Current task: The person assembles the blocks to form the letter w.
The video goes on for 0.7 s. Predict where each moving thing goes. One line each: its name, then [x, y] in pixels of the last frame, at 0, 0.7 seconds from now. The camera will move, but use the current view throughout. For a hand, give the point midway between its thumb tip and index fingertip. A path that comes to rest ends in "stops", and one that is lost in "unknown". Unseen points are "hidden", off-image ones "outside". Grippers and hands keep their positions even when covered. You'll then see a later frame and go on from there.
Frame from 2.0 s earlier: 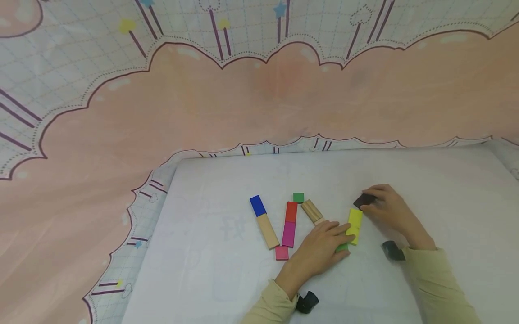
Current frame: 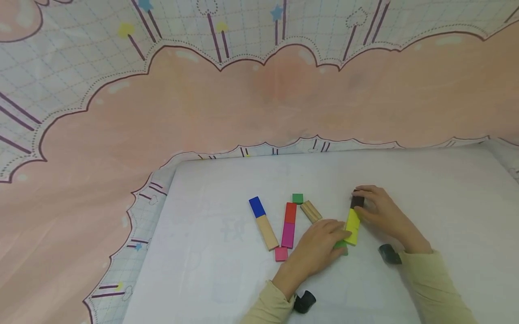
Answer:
left hand: [343, 242] [320, 221]

